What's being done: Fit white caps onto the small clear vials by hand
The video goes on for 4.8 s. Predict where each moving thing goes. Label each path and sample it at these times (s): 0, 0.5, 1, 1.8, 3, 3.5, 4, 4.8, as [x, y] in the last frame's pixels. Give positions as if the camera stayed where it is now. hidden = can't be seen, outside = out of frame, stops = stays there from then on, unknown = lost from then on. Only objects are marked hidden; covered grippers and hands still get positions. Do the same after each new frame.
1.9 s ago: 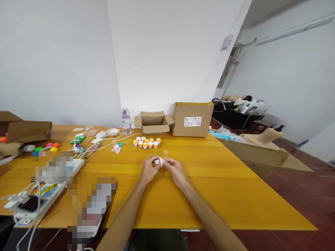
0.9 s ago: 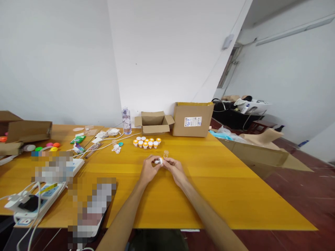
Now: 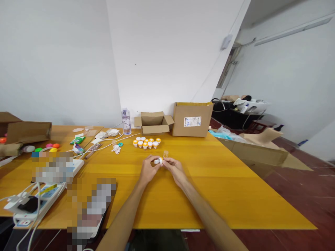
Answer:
small clear vial: [165, 153] [165, 153] [165, 153] [165, 153] [163, 160] stops

